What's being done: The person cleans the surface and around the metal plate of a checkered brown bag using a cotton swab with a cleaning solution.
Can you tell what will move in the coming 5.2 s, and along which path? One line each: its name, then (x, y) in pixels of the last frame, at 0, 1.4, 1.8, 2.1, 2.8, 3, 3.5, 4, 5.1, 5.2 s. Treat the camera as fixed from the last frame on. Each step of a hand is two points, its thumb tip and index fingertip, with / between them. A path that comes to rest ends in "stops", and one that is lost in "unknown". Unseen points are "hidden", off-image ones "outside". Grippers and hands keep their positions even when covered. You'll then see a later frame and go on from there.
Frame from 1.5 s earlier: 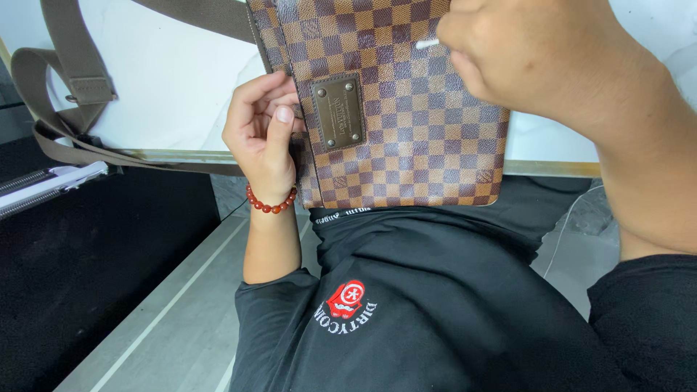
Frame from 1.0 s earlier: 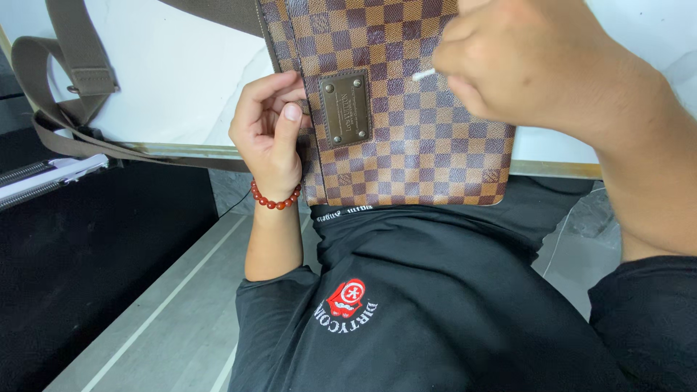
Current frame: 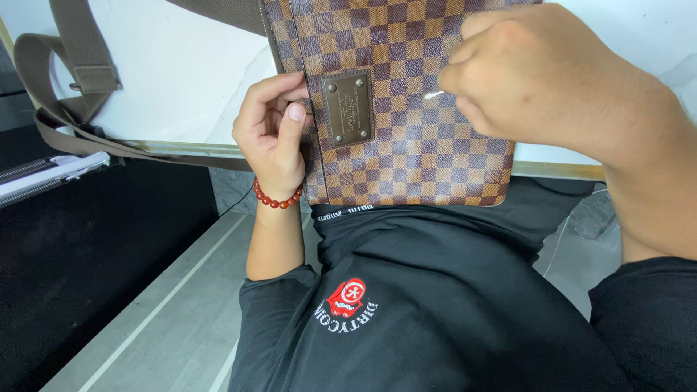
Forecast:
brown checkered shoulder bag: (403, 84) (404, 84) (405, 84) (404, 84) (407, 85) (405, 87) (407, 83) (405, 86) (399, 101) (399, 101)
white cotton swab: (438, 94) (425, 92) (424, 88) (424, 90) (426, 103) (425, 110) (463, 32) (436, 18) (450, 30) (456, 23)
left hand: (299, 102)/(292, 76) (302, 104)/(296, 78) (303, 103)/(297, 77) (304, 103)/(297, 77) (304, 105)/(298, 77) (304, 106)/(298, 78) (305, 105)/(301, 80) (305, 106)/(300, 79) outside outside
right hand: (469, 78)/(471, 76) (453, 98)/(457, 94) (448, 103)/(447, 97) (444, 98)/(448, 94) (452, 109)/(466, 104) (453, 103)/(468, 99) (489, 29)/(498, 32) (477, 38)/(478, 39) (482, 39)/(496, 40) (491, 24)/(499, 28)

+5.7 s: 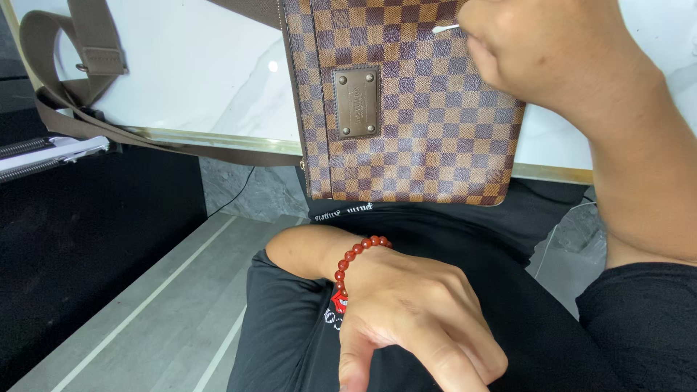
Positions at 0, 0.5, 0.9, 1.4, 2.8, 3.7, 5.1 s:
white cotton swab: (450, 27) (449, 39) (459, 31) (457, 31) (473, 8) (478, 16) (475, 14)
left hand: (332, 377)/outside (333, 379)/outside (335, 380)/outside (338, 386)/outside (298, 35)/(297, 46) (333, 82)/(311, 44) (330, 80)/(310, 51)
right hand: (478, 27)/(491, 33) (485, 29)/(494, 38) (485, 36)/(502, 40) (487, 32)/(504, 38) (504, 18)/(502, 7) (507, 27)/(503, 28) (523, 32)/(525, 44)

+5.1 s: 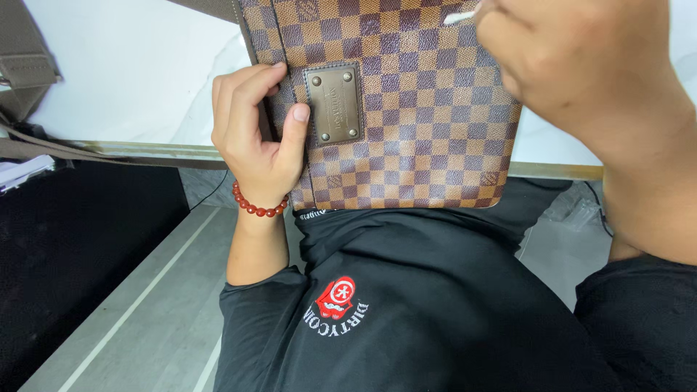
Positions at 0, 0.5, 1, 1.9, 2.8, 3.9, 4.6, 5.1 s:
white cotton swab: (464, 15) (460, 5) (462, 6) (467, 27) (458, 38) (463, 31) (455, 49) (446, 67)
left hand: (306, 98)/(280, 69) (290, 94)/(276, 113) (284, 93)/(271, 117) (296, 98)/(275, 80) stops
right hand: (518, 35)/(520, 50) (549, 11)/(531, 32) (526, 21)/(521, 40) (523, 48)/(528, 56) (509, 53)/(517, 59) (517, 52)/(522, 59) (511, 65)/(516, 66) (483, 64)/(499, 71)

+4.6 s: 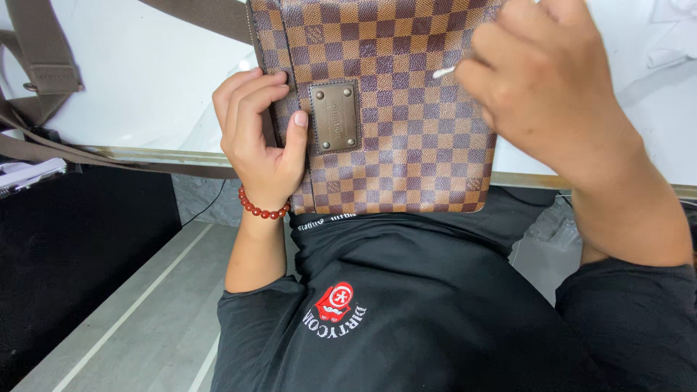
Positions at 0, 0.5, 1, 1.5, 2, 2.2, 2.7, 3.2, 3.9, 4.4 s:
white cotton swab: (448, 71) (440, 85) (453, 82) (482, 45) (487, 60) (470, 63) (474, 64) (487, 53) (482, 54) (477, 59)
right hand: (497, 86)/(502, 87) (473, 84)/(487, 90) (478, 89)/(488, 96) (502, 86)/(519, 88) (509, 60)/(515, 63) (489, 67)/(500, 72) (500, 71)/(507, 71) (504, 71)/(517, 69) (507, 54)/(508, 59) (504, 69)/(505, 65)

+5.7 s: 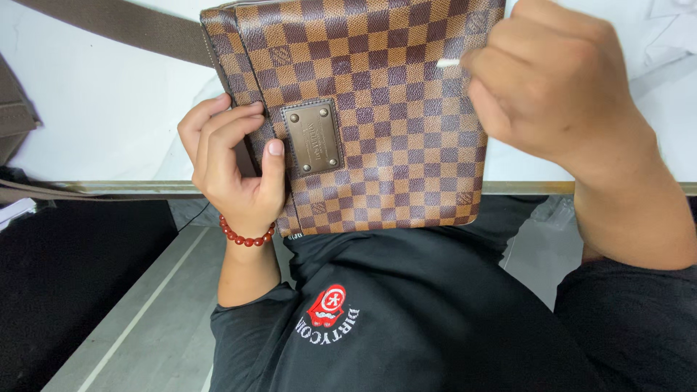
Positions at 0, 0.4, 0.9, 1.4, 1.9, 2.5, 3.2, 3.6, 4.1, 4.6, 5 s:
brown checkered shoulder bag: (363, 113) (362, 114) (364, 114) (368, 125) (398, 134) (382, 134) (398, 129) (398, 122) stops
white cotton swab: (452, 62) (430, 83) outside (483, 19) (498, 5) (476, 5) (435, 112) (422, 99) (402, 108) (395, 82) (388, 85)
left hand: (280, 133)/(260, 121) (279, 132)/(259, 120) (286, 142)/(262, 116) (272, 117)/(266, 100) (270, 146)/(267, 114) (267, 186)/(256, 121) (308, 180)/(295, 57) (304, 160)/(293, 56) (310, 155)/(297, 57) (310, 160)/(296, 56) (311, 166)/(297, 59)
right hand: (471, 79)/(472, 78) (469, 78)/(470, 79) (515, 37)/(505, 28) (505, 29)/(490, 19) (512, 24)/(498, 14) (494, 23)/(490, 8) (453, 101)/(462, 96) (439, 91)/(463, 96) (432, 87)/(450, 96) (417, 75)/(424, 81) (406, 98)/(402, 95)

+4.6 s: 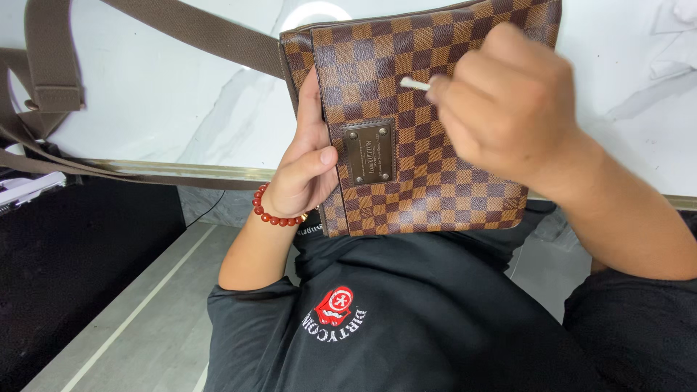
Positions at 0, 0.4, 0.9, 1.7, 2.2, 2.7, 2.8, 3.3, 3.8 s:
brown checkered shoulder bag: (418, 122) (420, 119) (417, 119) (410, 117) (411, 111) (412, 110) (411, 109) (413, 117) (411, 109)
white cotton swab: (419, 86) (413, 88) (402, 99) (394, 105) (380, 111) (375, 110) (371, 114) (394, 107) (389, 96)
left hand: (335, 150)/(329, 58) (335, 155)/(330, 60) (328, 157)/(329, 57) (324, 156)/(327, 62) (328, 157)/(327, 62) (325, 150)/(332, 65) (320, 149)/(331, 65) (305, 145)/(327, 62) (300, 143)/(320, 60)
right hand: (439, 81)/(446, 86) (428, 101)/(425, 97) (420, 102)/(414, 94) (408, 105)/(402, 98) (407, 109)/(404, 99) (413, 119)/(414, 107) (406, 120)/(421, 120) (421, 115)/(436, 111) (429, 108)/(432, 108)

